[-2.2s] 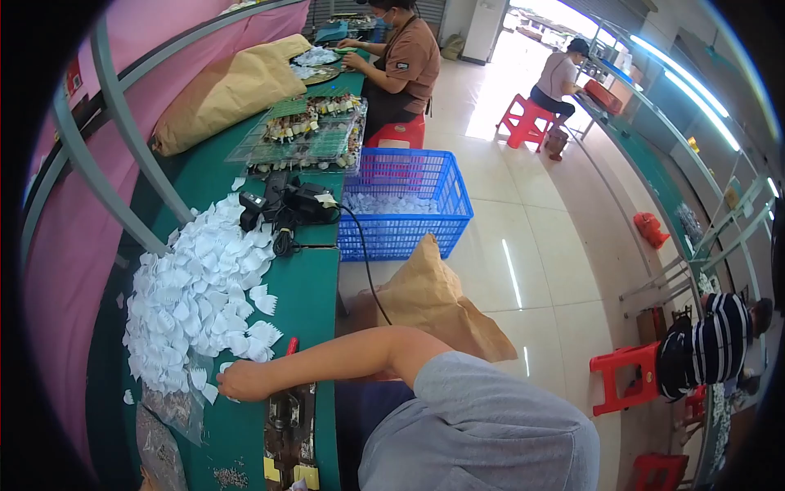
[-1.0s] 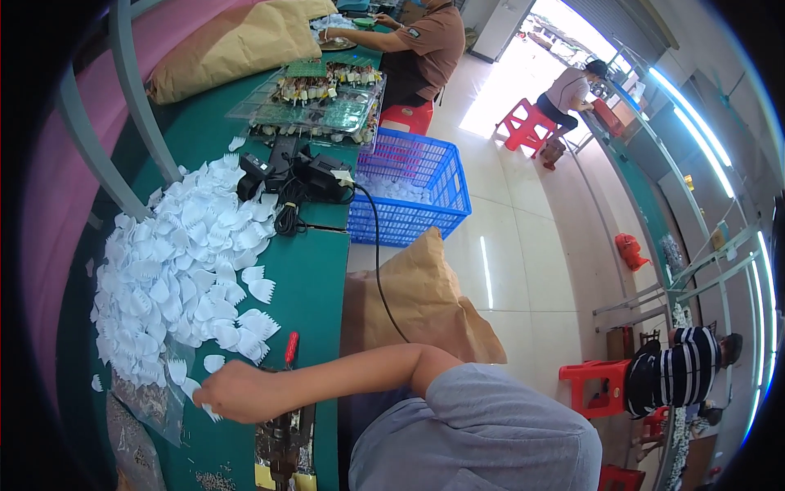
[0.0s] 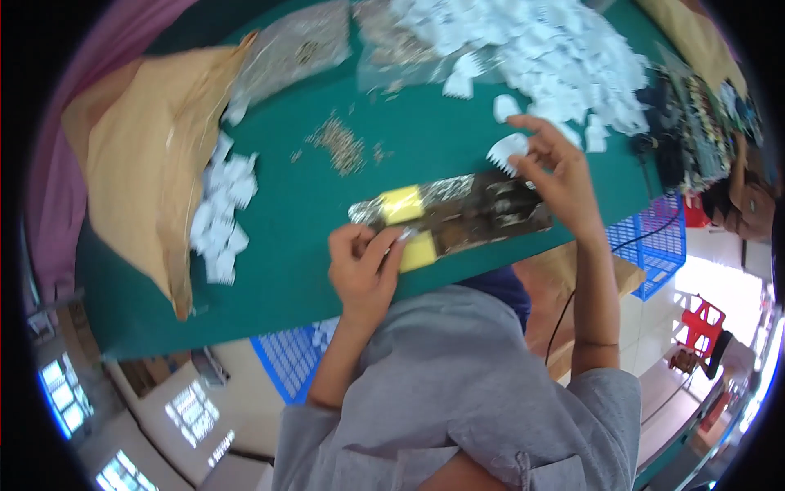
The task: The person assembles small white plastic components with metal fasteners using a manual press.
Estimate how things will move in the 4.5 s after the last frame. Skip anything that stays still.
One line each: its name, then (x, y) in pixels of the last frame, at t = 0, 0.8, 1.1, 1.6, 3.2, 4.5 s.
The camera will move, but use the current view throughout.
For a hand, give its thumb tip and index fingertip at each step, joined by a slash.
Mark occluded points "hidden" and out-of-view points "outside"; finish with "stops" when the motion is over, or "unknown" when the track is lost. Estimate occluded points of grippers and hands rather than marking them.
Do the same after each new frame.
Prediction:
white plastic hair claw half: (507, 152) (422, 176) stops
white plastic hair claw half: (505, 108) (504, 113) (485, 115) (394, 226) stops
left hand: (399, 244)/(395, 233) (404, 242)/(397, 226) (407, 239)/(376, 202) (412, 240)/(376, 189) (412, 239)/(388, 189) (412, 240)/(388, 192)
right hand: (514, 161)/(508, 123) (511, 107)/(512, 92) (495, 118)/(491, 109) (420, 224)/(403, 209) (416, 218)/(412, 215) (417, 219)/(412, 212)

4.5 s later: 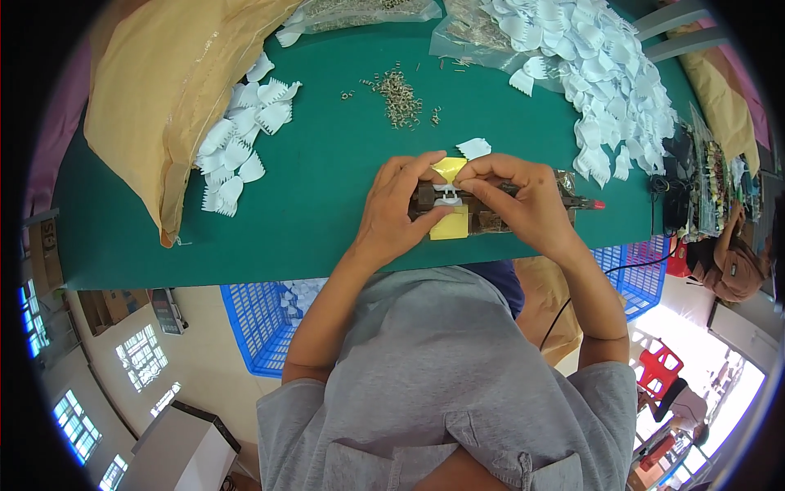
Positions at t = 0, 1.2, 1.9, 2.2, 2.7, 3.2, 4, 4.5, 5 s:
left hand: (444, 210)/(440, 154) (447, 210)/(444, 157) (456, 211)/(446, 188) stops
right hand: (468, 188)/(463, 180) (459, 195)/(458, 190) (463, 185)/(465, 172) (529, 121)/(526, 116) (467, 82)/(467, 78) (477, 150)/(471, 131) (582, 185)/(587, 172) (608, 200)/(604, 200) (609, 199)/(605, 202)

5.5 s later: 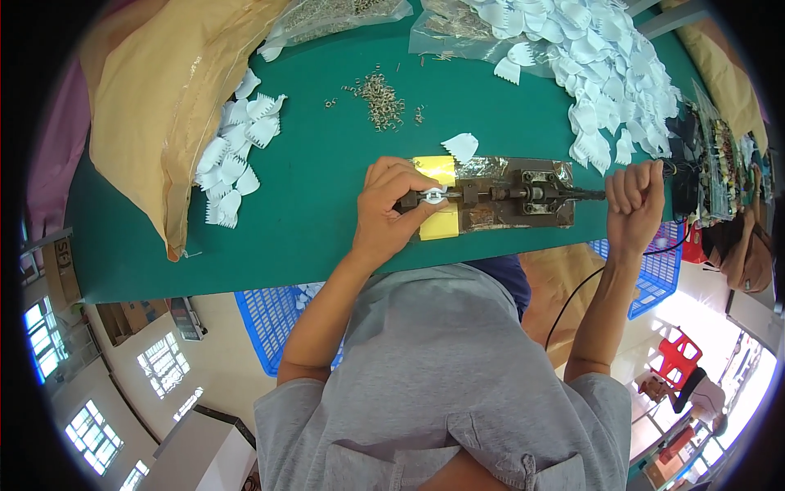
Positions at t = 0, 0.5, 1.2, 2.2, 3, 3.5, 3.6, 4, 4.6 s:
manual toggle press with red handle: (491, 194) (491, 194) (489, 195) (491, 197) (434, 210) (434, 210) (434, 210) (434, 210) (485, 198)
right hand: (658, 161)/(643, 188) (653, 164)/(644, 188) (659, 167)/(643, 186) (638, 173)/(628, 182) (448, 194)/(456, 186) (445, 197)/(439, 189) (446, 199)/(439, 192) (586, 144)/(583, 141) (614, 151)/(587, 164)

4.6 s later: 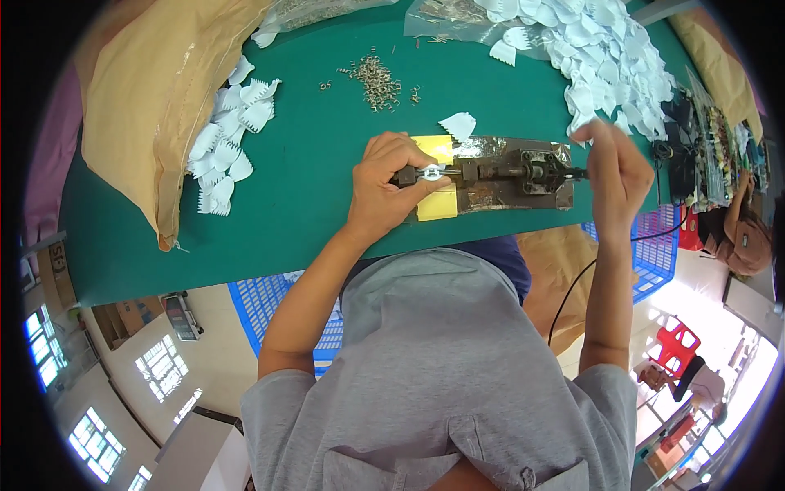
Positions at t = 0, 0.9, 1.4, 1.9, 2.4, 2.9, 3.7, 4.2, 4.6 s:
white plastic hair claw half: (457, 125) (457, 125) (457, 125) (457, 125) (457, 125) (457, 125) (457, 125) (485, 89) (496, 80)
white plastic hair claw half: hidden hidden (242, 168) (336, 170) (442, 214) (435, 177) stops
white plastic hair claw half: (503, 52) (503, 52) (503, 52) (503, 52) (495, 59) (432, 163) stops
left hand: (441, 181)/(427, 170) (317, 299)/(300, 280) (251, 174)/(240, 167) (346, 196)/(334, 167) (435, 226)/(445, 213) (423, 182)/(408, 137) (434, 187)/(419, 132) (434, 188)/(429, 164) (435, 189)/(430, 166)
right hand: (614, 127)/(587, 141) (625, 149)/(613, 149) (527, 124)/(529, 117) (475, 103)/(482, 92) (495, 67)/(505, 48) (448, 168)/(429, 154) (445, 180)/(448, 164) (472, 96)/(462, 80) (453, 50)/(452, 43)

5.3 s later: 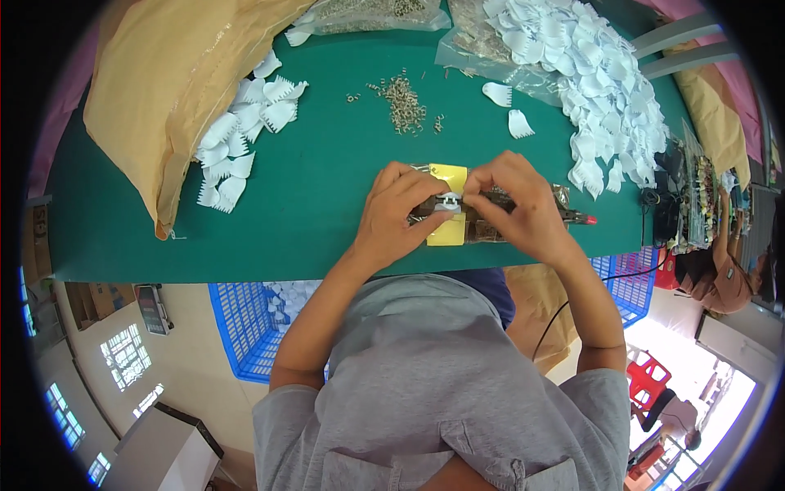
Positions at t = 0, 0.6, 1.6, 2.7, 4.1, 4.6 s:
left hand: (445, 216)/(443, 190) (448, 214)/(445, 193) (444, 217)/(439, 197) (444, 215)/(439, 192) (449, 210)/(434, 197) (283, 287)/(263, 259)
right hand: (472, 197)/(473, 185) (567, 194)/(569, 184) (440, 169)/(440, 158) (456, 202)/(463, 197) (607, 184)/(597, 176) (577, 145)/(575, 138)

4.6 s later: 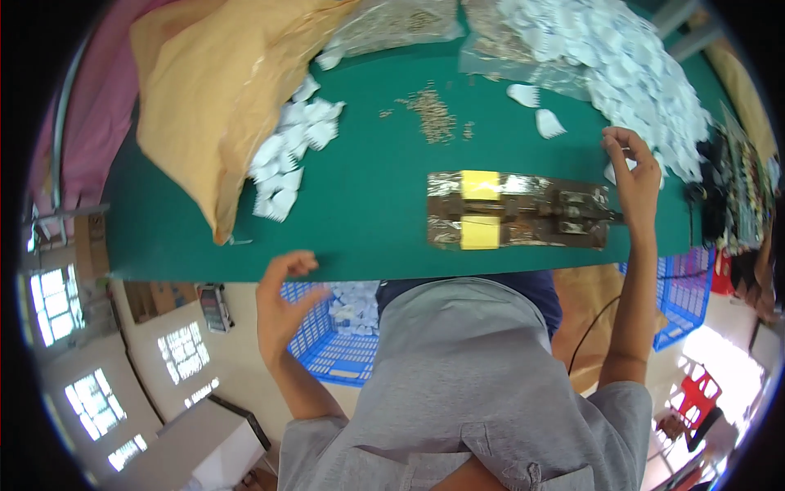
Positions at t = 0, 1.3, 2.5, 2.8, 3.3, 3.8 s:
white plastic hair claw half: (524, 95) (524, 95) (524, 95) (524, 95) (521, 96) (469, 170)
left hand: (328, 285)/(310, 261) (442, 256)/(437, 252) (478, 315)/(490, 306) (514, 261)/(533, 257) (502, 104)/(518, 92) (452, 171)/(458, 158)
right hand: (609, 141)/(607, 133) (558, 175)/(565, 164) (512, 276)/(527, 260) (531, 260)/(533, 261) (536, 301)/(533, 284) (632, 149)/(633, 140)

